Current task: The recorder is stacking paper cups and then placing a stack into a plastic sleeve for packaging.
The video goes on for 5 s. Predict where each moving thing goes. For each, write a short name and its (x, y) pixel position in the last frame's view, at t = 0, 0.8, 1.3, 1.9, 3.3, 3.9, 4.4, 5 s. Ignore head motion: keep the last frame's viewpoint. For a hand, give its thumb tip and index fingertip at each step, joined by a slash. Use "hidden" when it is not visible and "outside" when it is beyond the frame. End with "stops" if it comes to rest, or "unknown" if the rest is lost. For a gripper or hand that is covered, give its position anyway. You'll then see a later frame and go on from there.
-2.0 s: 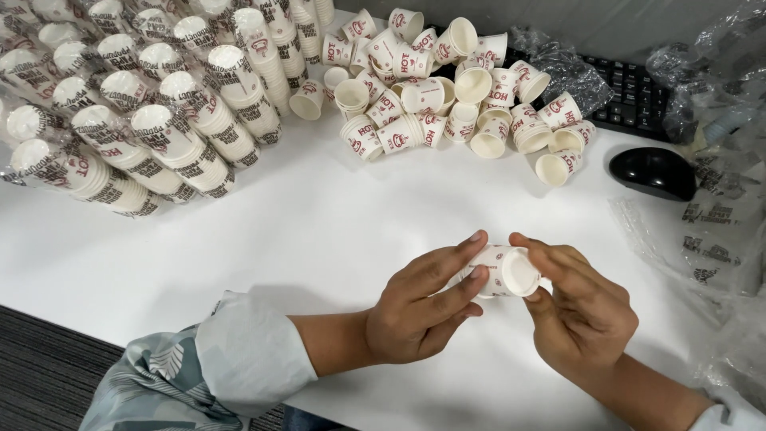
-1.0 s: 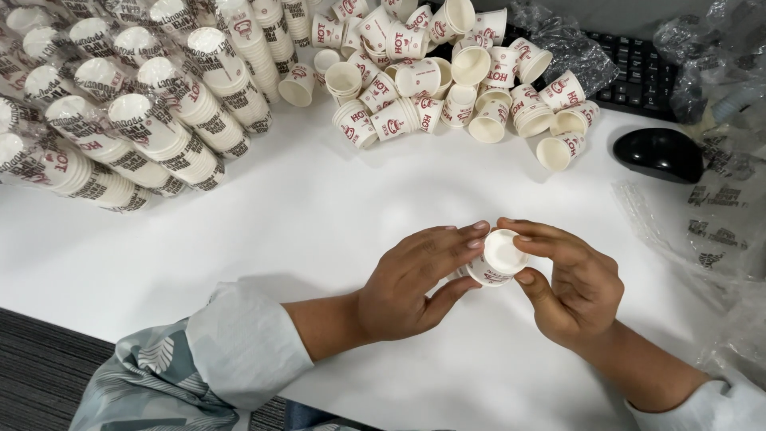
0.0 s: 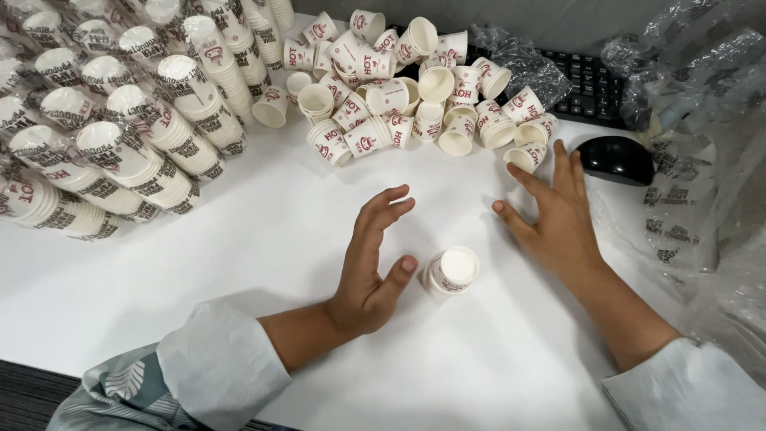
white paper cup with red print: (524, 158) (496, 264) (491, 282) (479, 269) (462, 276) stops
white paper cup with red print: hidden hidden hidden hidden hidden (439, 198) (453, 199) (524, 185)
white paper cup with red print: (537, 131) (537, 131) (537, 131) (537, 131) (537, 131) (423, 185) (420, 206) (402, 201)
left hand: (419, 263)/(412, 206) (452, 382)/(461, 282) (444, 398)/(467, 292) (452, 311)/(466, 272) (429, 270)/(424, 213) (420, 223)/(415, 183) (429, 231)/(425, 184) (401, 220)/(388, 189)
right hand: (502, 207)/(512, 173) (498, 342)/(500, 274) (509, 300)/(526, 276) (494, 291)/(506, 270) (501, 197)/(525, 152) (454, 245)/(450, 195) (462, 245)/(443, 228) (511, 233)/(508, 205)

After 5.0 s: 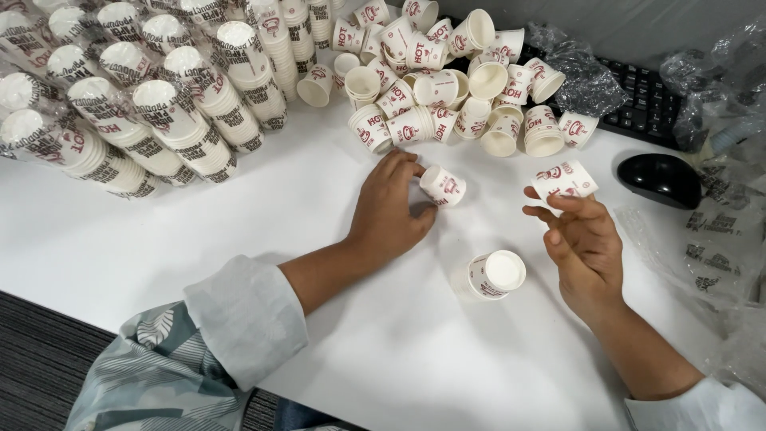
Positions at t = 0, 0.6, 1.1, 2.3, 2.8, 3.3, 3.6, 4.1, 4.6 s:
white paper cup with red print: (564, 183) (573, 214) (546, 268) (520, 269) (506, 270) stops
white paper cup with red print: (443, 187) (442, 156) (442, 156) (442, 156) (442, 156) (442, 156) (449, 193) (447, 215) (440, 280)
left hand: (430, 208)/(422, 174) (455, 224)/(463, 183) (478, 353)/(511, 279) (482, 356)/(507, 271) (478, 324)/(492, 270) (450, 228)/(459, 185) (451, 230)/(465, 195) (449, 230)/(457, 203) (430, 269)/(420, 273)
right hand: (548, 231)/(549, 202) (594, 260)/(594, 250) (514, 321)/(541, 301) (535, 283)/(535, 252) (514, 300)/(517, 264) (559, 227)/(497, 203) (541, 233)/(480, 222) (584, 264)/(554, 218) (502, 354)/(526, 340)

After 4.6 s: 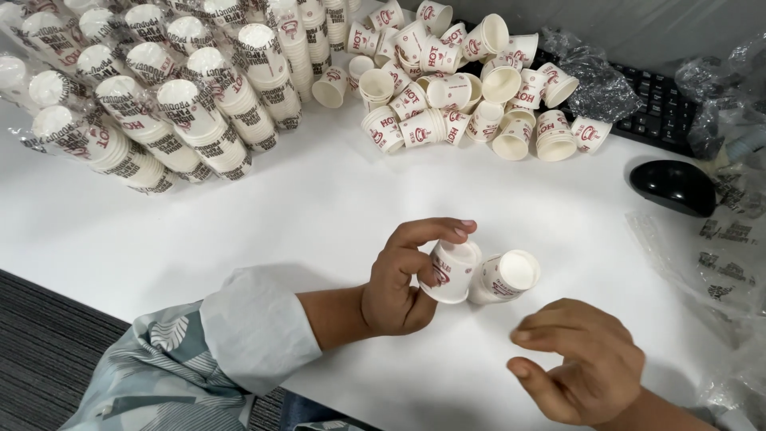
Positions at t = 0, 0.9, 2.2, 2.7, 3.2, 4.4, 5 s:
white paper cup with red print: (450, 271) (500, 374) (541, 259) (526, 265) (512, 266) (502, 276) (502, 276)
white paper cup with red print: (512, 140) (512, 140) (512, 140) (512, 140) (512, 140) (510, 141) (521, 232)
left hand: (437, 265)/(428, 268) (475, 384)/(486, 367) (492, 337)/(504, 258) (493, 343)/(509, 263) (496, 318)/(513, 274) (435, 235)/(452, 191) (449, 373)/(490, 252)
right hand: (508, 350)/(532, 336) (478, 391)/(518, 352) (538, 288)/(562, 225) (523, 295)/(539, 258) (504, 300)/(517, 258) (515, 199)/(524, 155) (580, 298)/(550, 248)

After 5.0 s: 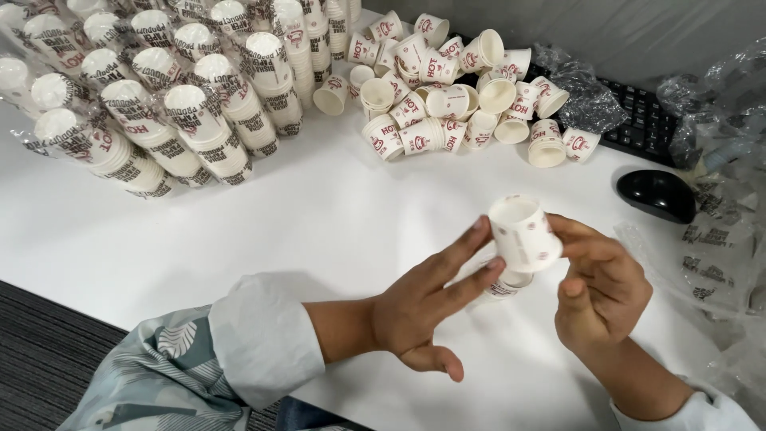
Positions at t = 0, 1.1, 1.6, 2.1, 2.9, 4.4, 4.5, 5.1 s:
white paper cup with red print: (524, 233) (540, 248) (545, 248) (543, 255) (539, 245) (509, 270) stops
left hand: (453, 372)/(492, 254) (463, 394)/(504, 272) (465, 388)/(496, 272) (467, 390)/(498, 269) (492, 298)/(476, 200) (494, 309)/(515, 273) (493, 305)/(514, 274) (494, 301)/(505, 259)
right hand: (577, 298)/(548, 251) (522, 269)/(571, 241) (526, 272)/(551, 216) (552, 281)/(550, 218) (547, 269)/(553, 210) (529, 289)/(508, 249) (527, 294)/(505, 252) (523, 196)/(535, 157)

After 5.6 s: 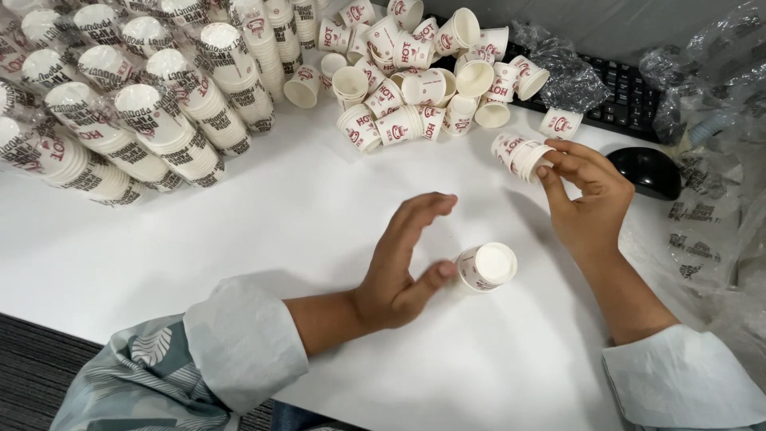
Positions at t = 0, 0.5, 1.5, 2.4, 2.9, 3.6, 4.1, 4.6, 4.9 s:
white paper cup with red print: (539, 164) (503, 219) (517, 183) (521, 192) stops
white paper cup with red print: (518, 154) (472, 215) (430, 205) (443, 202) (463, 224) (470, 216) (535, 218) (513, 272) (510, 273)
left hand: (462, 274)/(454, 206) (462, 235)/(463, 193) (454, 224)/(449, 188) (459, 228)/(446, 163) (462, 253)/(450, 181) (459, 251)/(455, 190) (439, 232)/(426, 172) (477, 329)/(493, 278) (478, 335)/(498, 283)
right hand: (538, 171)/(543, 154) (503, 206)/(512, 187) (530, 184)/(539, 179) (534, 181)/(544, 176) (469, 247)/(465, 205) (480, 231)/(477, 190) (552, 232)/(549, 178) (518, 307)/(526, 239) (513, 309)/(519, 245)

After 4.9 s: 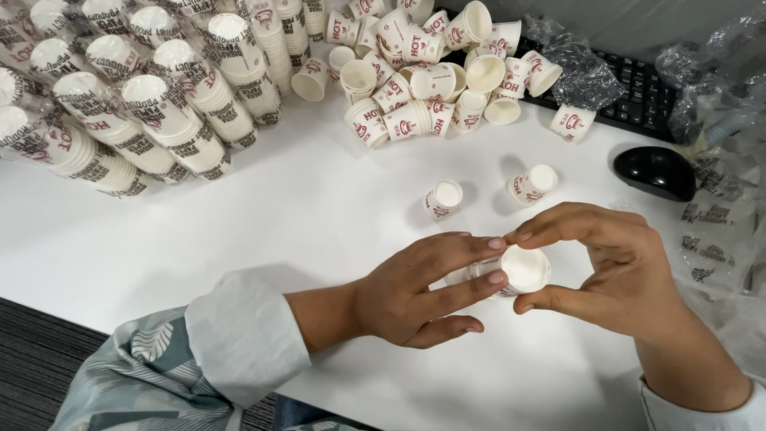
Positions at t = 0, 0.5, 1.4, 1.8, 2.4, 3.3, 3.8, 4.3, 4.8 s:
white paper cup with red print: (517, 269) (509, 269) (509, 268) (499, 269) (502, 283) stops
white paper cup with red print: (443, 199) (443, 199) (443, 199) (443, 199) (443, 197) (502, 208) (586, 230) (554, 237) (540, 255)
left hand: (482, 332)/(503, 280) (483, 326)/(506, 266) (486, 313)/(495, 254) (481, 300)/(499, 266) (444, 228)/(436, 161) (468, 235)/(470, 209) (527, 250)/(538, 178) (563, 288)/(576, 230) (527, 259)/(536, 243)
right hand: (519, 307)/(526, 241) (510, 303)/(526, 256) (510, 304)/(522, 255) (501, 299)/(509, 257) (494, 213)/(469, 208) (505, 231)/(503, 184) (624, 237)/(580, 202) (552, 275)/(571, 206) (541, 291)/(544, 216)

